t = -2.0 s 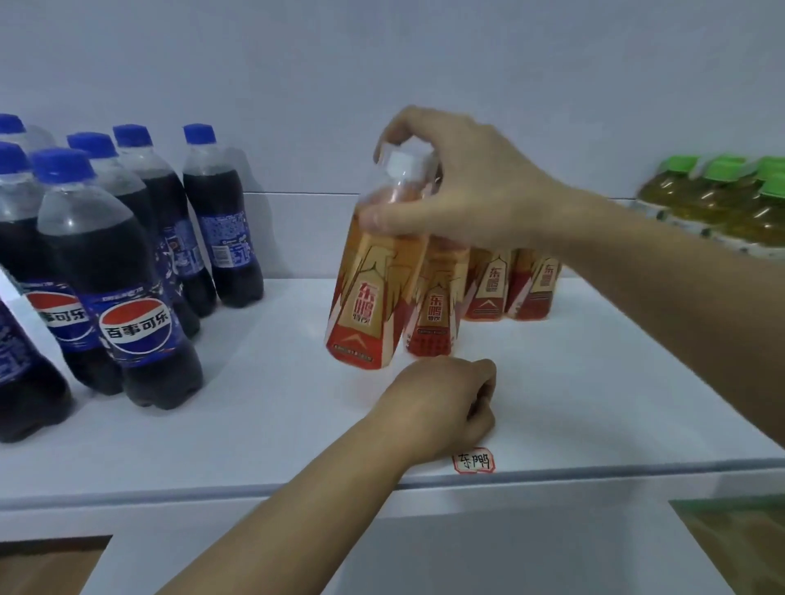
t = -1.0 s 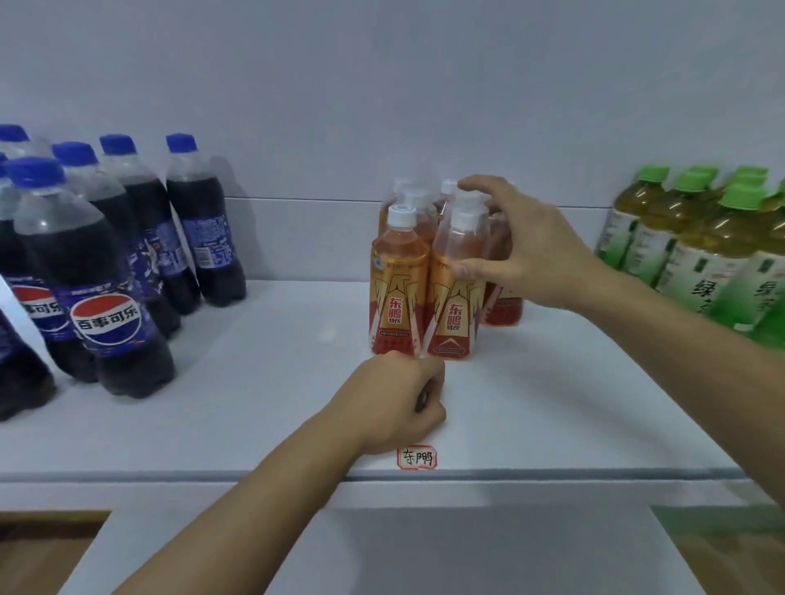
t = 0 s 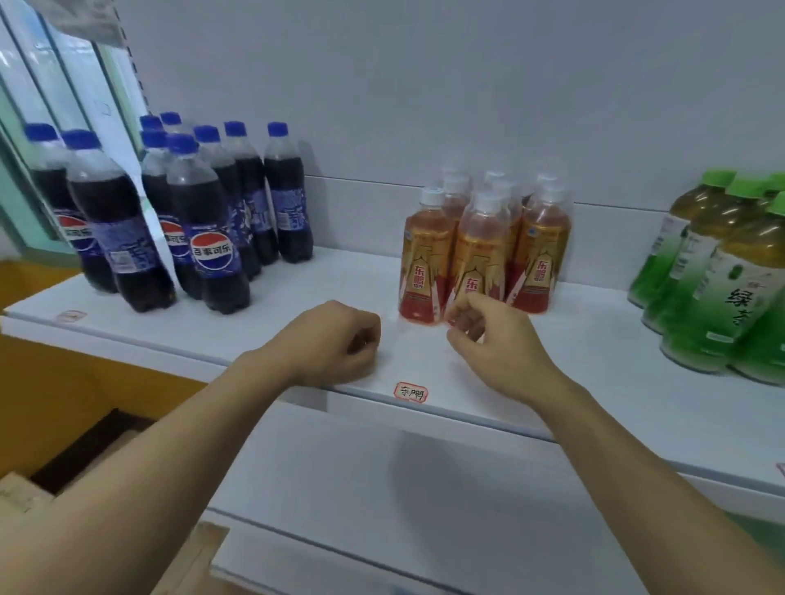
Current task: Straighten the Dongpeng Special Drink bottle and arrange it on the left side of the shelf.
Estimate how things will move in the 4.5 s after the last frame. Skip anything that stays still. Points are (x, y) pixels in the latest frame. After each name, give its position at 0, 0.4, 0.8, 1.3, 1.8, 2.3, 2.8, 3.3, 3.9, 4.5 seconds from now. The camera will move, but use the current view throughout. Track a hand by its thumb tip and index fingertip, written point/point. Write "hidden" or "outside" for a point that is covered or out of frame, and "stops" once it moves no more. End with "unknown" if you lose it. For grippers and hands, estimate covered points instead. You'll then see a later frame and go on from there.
gold and red Dongpeng drink bottle: hidden hidden hidden (216, 183) (216, 183) (216, 183) (216, 193) (165, 70) (256, 42) (504, 216)
left hand: (377, 345)/(374, 350) (166, 331)/(163, 335) (75, 300)/(77, 302) (68, 294)/(67, 298) (57, 269)/(66, 262) (136, 263)/(147, 230) (144, 265)/(148, 214) (8, 122)/(20, 100) (107, 112)/(128, 43) (486, 302)/(483, 243)
right hand: (451, 329)/(446, 321) (229, 295)/(221, 284) (128, 278)/(114, 268) (113, 285)/(98, 284) outside (103, 96)/(115, 101) (213, 170)/(222, 157) outside outside (478, 170)/(510, 90)

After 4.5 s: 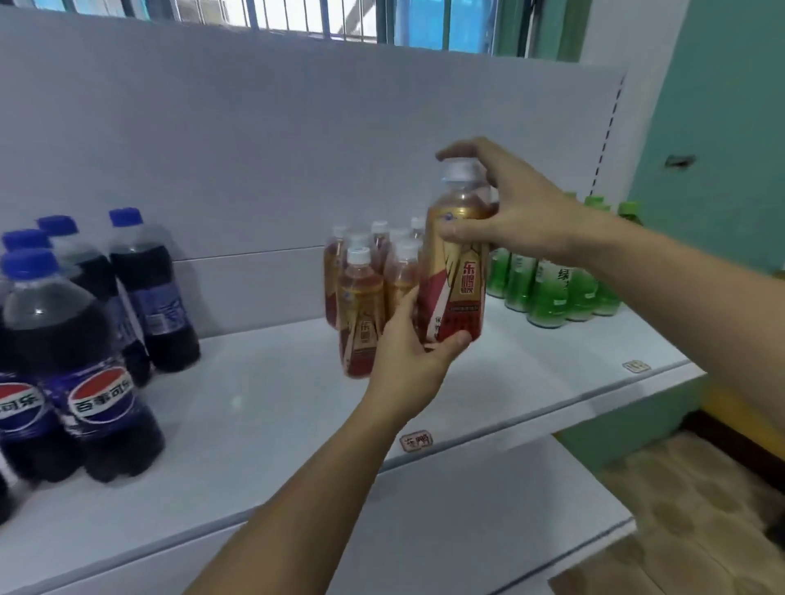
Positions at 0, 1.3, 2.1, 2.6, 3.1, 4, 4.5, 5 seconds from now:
gold and red Dongpeng drink bottle: (455, 260) (441, 296) (446, 298) (449, 300) (464, 289) hidden hidden hidden
left hand: (466, 332)/(441, 285) (376, 354)/(356, 319) (311, 277)/(307, 290) (336, 286)/(367, 292) (343, 393)/(340, 376) outside outside outside
right hand: (441, 229)/(438, 164) (455, 342)/(453, 287) (466, 256)/(447, 256) (451, 269)/(423, 280) (475, 264)/(477, 244) (9, 198)/outside outside outside

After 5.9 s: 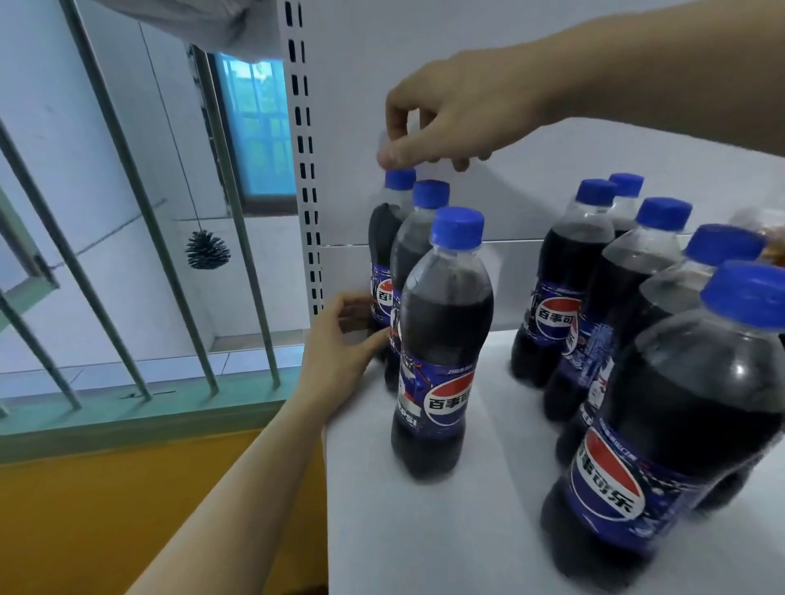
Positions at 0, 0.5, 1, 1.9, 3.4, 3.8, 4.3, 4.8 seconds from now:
blue-capped Pepsi bottle: (386, 258) (399, 234) stops
blue-capped Pepsi bottle: (408, 258) (398, 278) (421, 296) stops
blue-capped Pepsi bottle: (440, 350) (440, 350) (440, 350) (472, 259) (469, 229) stops
blue-capped Pepsi bottle: (562, 285) (562, 285) (562, 285) (562, 285) (484, 285) stops
blue-capped Pepsi bottle: (622, 211) (622, 211) (622, 211) (622, 211) (622, 211) (622, 211) (582, 261) (542, 261)
left hand: (394, 332)/(376, 302) (384, 333)/(378, 305) (425, 404)/(412, 365) (486, 383)/(488, 349) (500, 402)/(507, 410) (504, 402)/(525, 422) (532, 414)/(554, 417) (522, 424)/(541, 415)
right hand: (379, 158)/(398, 155) (404, 219)/(403, 214) (423, 174)/(409, 204) (460, 186)/(466, 187) (489, 218)/(476, 212) (579, 159)/(577, 154) (569, 202)/(572, 192) (520, 206)/(501, 194)

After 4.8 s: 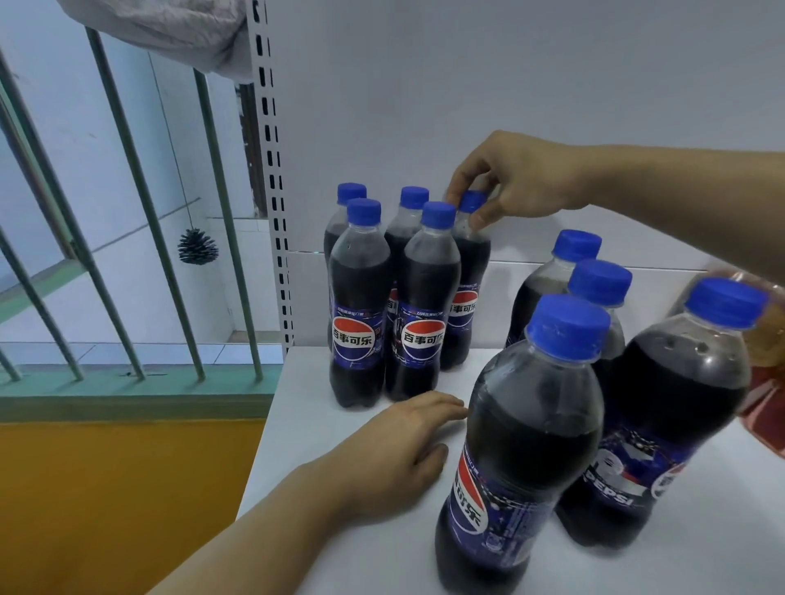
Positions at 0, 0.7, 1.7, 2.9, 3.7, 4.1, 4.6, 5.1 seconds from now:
blue-capped Pepsi bottle: (464, 282) (476, 232) stops
blue-capped Pepsi bottle: (542, 294) (552, 281) (486, 305) (485, 305) (503, 328) stops
blue-capped Pepsi bottle: (606, 337) (606, 337) (606, 337) (606, 337) (590, 372) (560, 388) (463, 344) (449, 347)
blue-capped Pepsi bottle: (521, 451) (521, 451) (521, 451) (521, 451) (521, 451) (502, 441) (409, 394) (407, 382)
left hand: (448, 439)/(468, 432) (455, 454)/(468, 446) (469, 459)/(480, 449) (456, 437)/(465, 419) (458, 447)/(476, 459) (570, 578)/(505, 437) (456, 483)/(398, 382) (408, 520)/(405, 426)
right hand: (469, 228)/(450, 216) (566, 268)/(550, 261) (463, 228)/(496, 234) (475, 233)/(492, 231) (586, 269)/(551, 271) (583, 321)/(542, 294) (472, 272)/(464, 254) (414, 197)/(428, 206)

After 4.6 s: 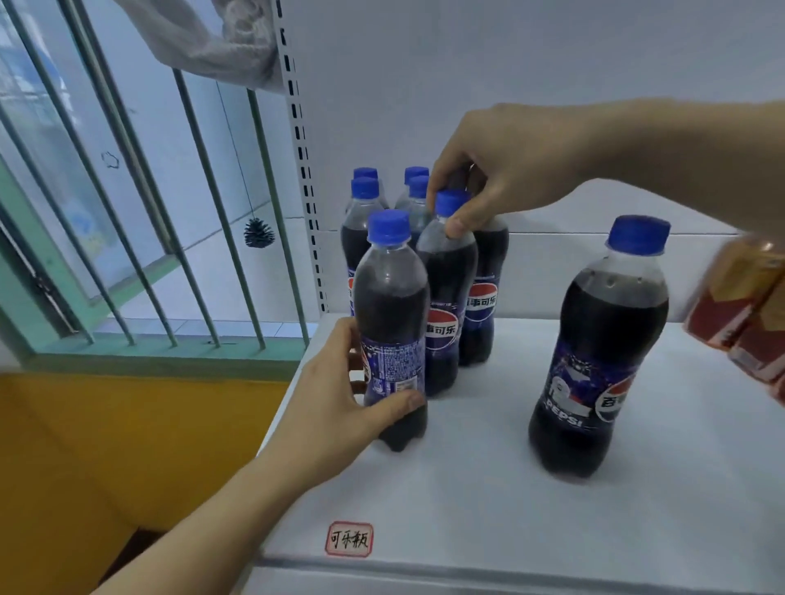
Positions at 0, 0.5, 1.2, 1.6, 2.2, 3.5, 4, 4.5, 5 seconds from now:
blue-capped Pepsi bottle: (392, 331) (401, 328) (367, 298) (376, 286) (371, 289) (364, 291) (364, 293) (371, 290) (389, 290)
blue-capped Pepsi bottle: (601, 350) (601, 350) (601, 350) (601, 350) (500, 303) (491, 295) (493, 297) (499, 296) (526, 298)
left hand: (424, 398)/(385, 322) (396, 435)/(396, 362) (387, 388)/(362, 318) (395, 381)/(359, 315) (393, 388)/(368, 327) (298, 272)/(337, 291) (348, 276)/(379, 294) (355, 280)/(384, 301) (374, 279)/(399, 302)
right hand: (439, 229)/(437, 216) (368, 165)/(392, 174) (346, 221)/(343, 185) (615, 356)/(685, 314) (455, 397)/(478, 334) (544, 267)/(519, 267) (497, 290)/(467, 308) (507, 288)/(478, 308) (528, 286)/(502, 306)

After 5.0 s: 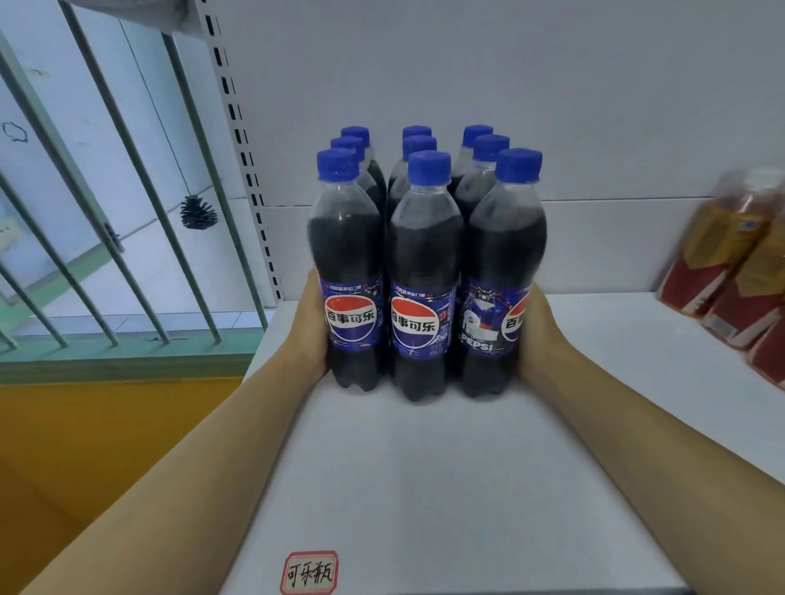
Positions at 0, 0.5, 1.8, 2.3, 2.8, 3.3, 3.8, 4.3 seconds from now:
left hand: (330, 261)/(361, 286) (381, 337)/(350, 269) (405, 376)/(352, 288) (391, 375)/(351, 298) (404, 377)/(352, 294) (385, 353)/(338, 298) (370, 358)/(342, 307) (377, 354)/(341, 304)
right hand: (502, 261)/(475, 285) (490, 370)/(499, 277) (452, 370)/(485, 283) (478, 166)/(505, 107) (404, 202)/(415, 178) (515, 158)/(547, 76) (474, 370)/(498, 304) (460, 365)/(497, 311)

